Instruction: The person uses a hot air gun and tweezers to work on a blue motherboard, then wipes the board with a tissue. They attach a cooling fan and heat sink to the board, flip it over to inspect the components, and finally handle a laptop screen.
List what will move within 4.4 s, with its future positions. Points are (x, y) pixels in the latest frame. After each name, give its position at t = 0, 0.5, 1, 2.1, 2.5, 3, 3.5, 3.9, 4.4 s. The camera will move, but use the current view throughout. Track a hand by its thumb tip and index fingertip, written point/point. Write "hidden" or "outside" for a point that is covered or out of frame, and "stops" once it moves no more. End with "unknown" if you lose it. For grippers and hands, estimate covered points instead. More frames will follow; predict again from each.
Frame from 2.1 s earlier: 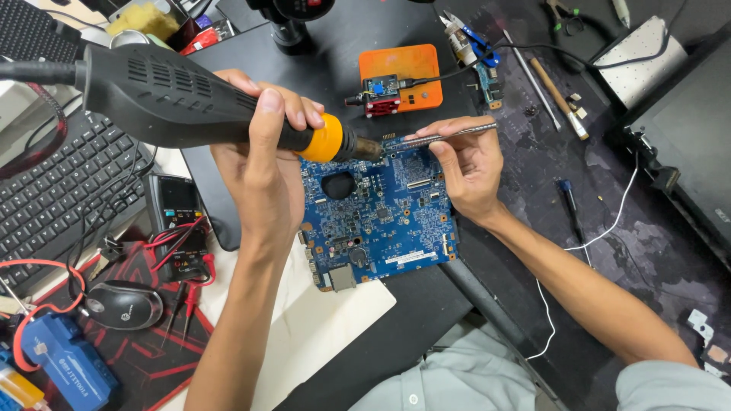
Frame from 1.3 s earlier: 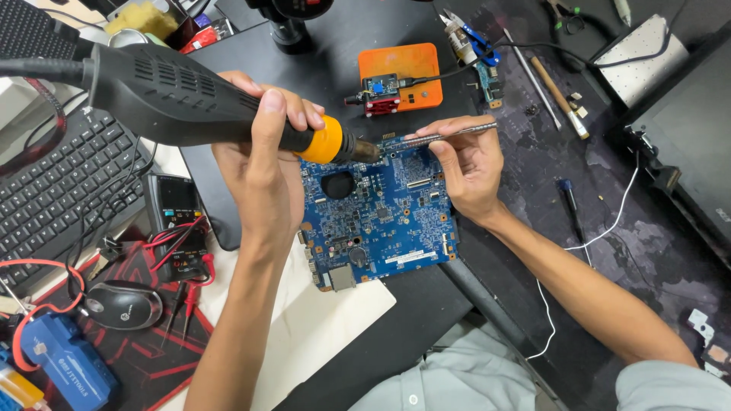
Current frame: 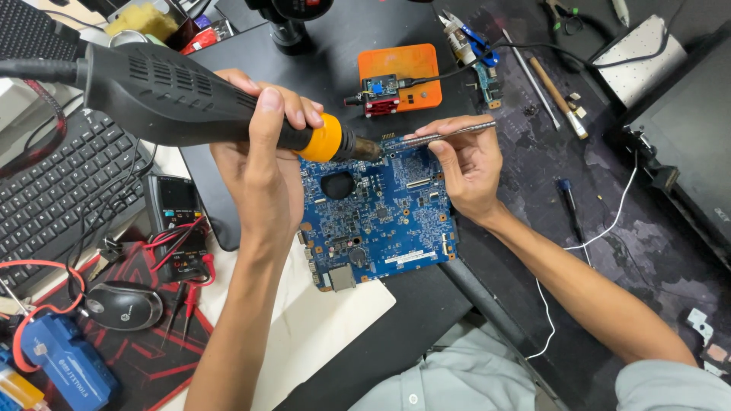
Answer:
black hot air gun with orange collar: (208, 105) (210, 105) (206, 109) (276, 66) (276, 65) (250, 81) (186, 148) (188, 155) (191, 161)
metal tweezers: (441, 135) (441, 135) (464, 124) (489, 89) (487, 89) (480, 94) (477, 132) (464, 160) (449, 169)
left hand: (274, 98)/(257, 96) (276, 100)/(260, 97) (271, 101)/(254, 99) (350, 54)/(321, 49) (352, 54)/(320, 48) (325, 69)/(299, 64) (260, 134)/(242, 129) (262, 148)/(246, 146) (263, 154)/(243, 151)
right hand: (432, 146)/(444, 129) (432, 146)/(443, 129) (466, 127)/(481, 112) (483, 92)/(495, 78) (481, 94)/(492, 79) (479, 96)/(489, 83) (476, 136)/(491, 122) (460, 167)/(470, 154) (443, 176)/(452, 164)

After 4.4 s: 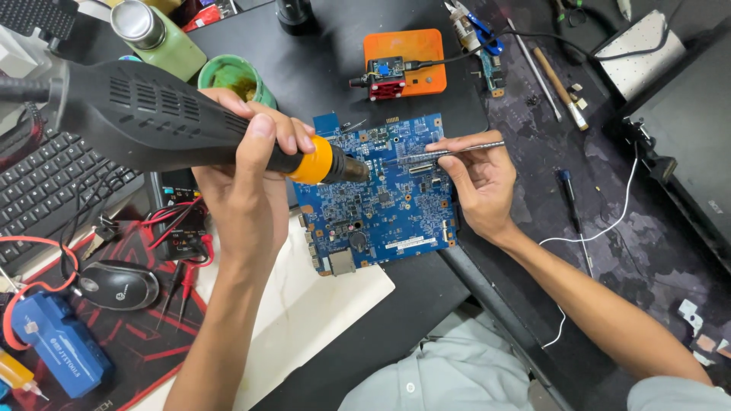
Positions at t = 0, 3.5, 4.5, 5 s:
metal tweezers: (451, 152) hidden (488, 189) (488, 189)
blue motherboard: (377, 194) (377, 194) (377, 194) (365, 237)
right hand: (445, 159)/(455, 147) (505, 166)/(505, 130) (460, 205)/(460, 183) (451, 253)/(451, 238)

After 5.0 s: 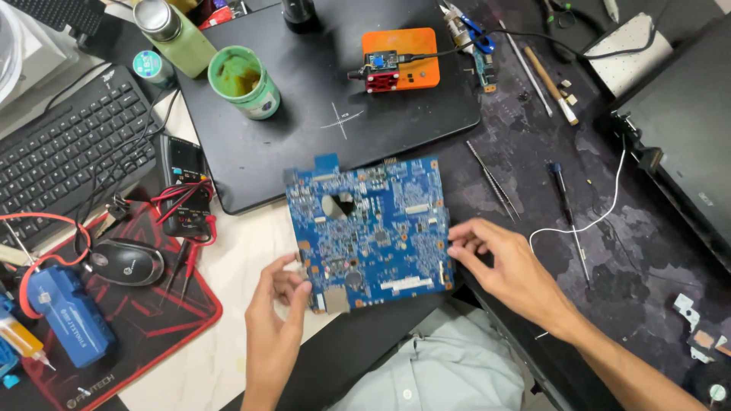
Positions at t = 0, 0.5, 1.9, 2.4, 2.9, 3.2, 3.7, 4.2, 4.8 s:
blue motherboard: (370, 234) (375, 261) (370, 263) stops
crumpled white tissue: hidden (352, 184) (353, 187) (358, 167) (363, 149) (353, 136) (344, 153) (395, 153) (346, 128)
pale green dispenser bottle with metal lid: (177, 38) (177, 38) (177, 38) (177, 38) (177, 38) (177, 38) (171, 41) (176, 80) (316, 131)
left hand: (308, 284)/(295, 256) (318, 306)/(304, 288) (328, 223)/(316, 204) (361, 176)/(355, 154) (363, 156)/(344, 139) (318, 137)/(335, 146) (192, 63)/(130, 22) (209, 102)/(146, 75) (336, 151)/(307, 111)
right hand: (454, 248)/(454, 234) (442, 254)/(451, 247) (369, 187)/(367, 184) (376, 149)/(367, 143) (384, 149)/(377, 131) (346, 164)/(346, 126) (327, 159)/(315, 143) (379, 134)/(379, 149) (331, 137)/(305, 95)

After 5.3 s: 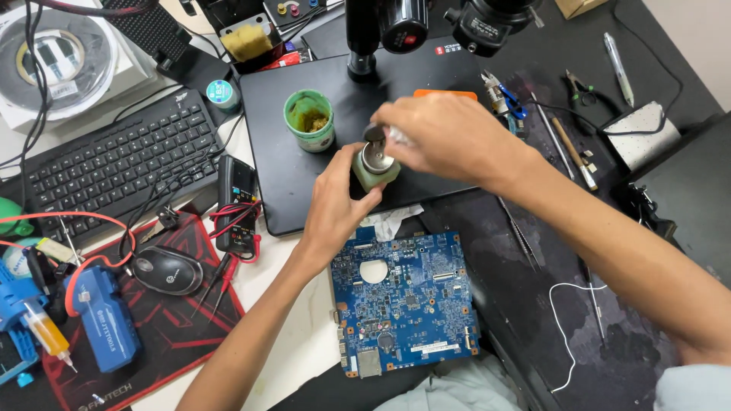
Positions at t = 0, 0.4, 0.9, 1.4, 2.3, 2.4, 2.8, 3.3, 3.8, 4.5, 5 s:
crumpled white tissue: (397, 136) (418, 149) (402, 159) (402, 164) (400, 165) (404, 166) (425, 192) (429, 261) (427, 261) (424, 272) (416, 257)
left hand: (382, 186)/(365, 147) (386, 187)/(364, 148) (385, 188)/(366, 150) (383, 186)/(365, 157) (387, 185)/(368, 157) (386, 185)/(368, 157) (386, 192)/(362, 139) (390, 222)/(337, 157) (396, 359)/(365, 293) (403, 388)/(364, 307) (402, 391)/(364, 309)
right hand: (390, 153)/(394, 129) (424, 154)/(425, 136) (399, 179)/(383, 153) (407, 185)/(379, 155) (408, 184)/(383, 156) (409, 183)/(384, 155) (427, 213)/(406, 186) (448, 281)/(416, 251) (435, 287)/(411, 254) (435, 297)/(409, 266) (429, 280)/(408, 248)

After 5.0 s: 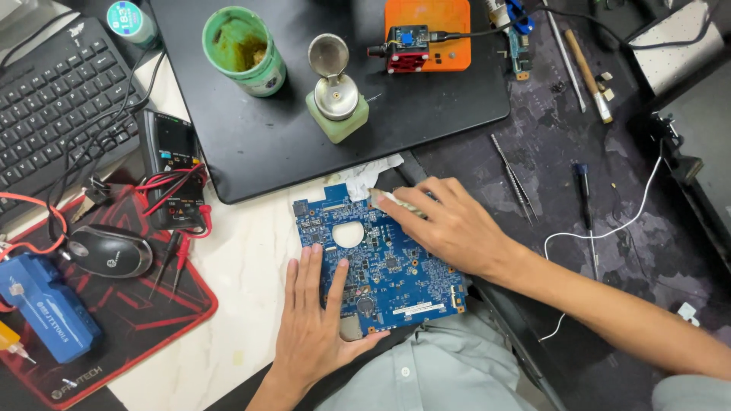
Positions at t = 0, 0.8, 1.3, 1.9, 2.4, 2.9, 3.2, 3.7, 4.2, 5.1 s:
crumpled white tissue: (394, 202) (416, 178) (407, 195) (402, 175) (340, 93) (343, 98) (343, 98) (387, 160) (390, 197) (396, 195)
right hand: (410, 226)/(384, 193) (431, 208)/(411, 176) (405, 213)/(392, 198) (411, 188)/(404, 175) (342, 103)/(343, 84) (346, 103)/(346, 86) (353, 103)/(344, 88) (399, 163)/(393, 150) (399, 204)/(389, 194) (409, 212)/(399, 204)

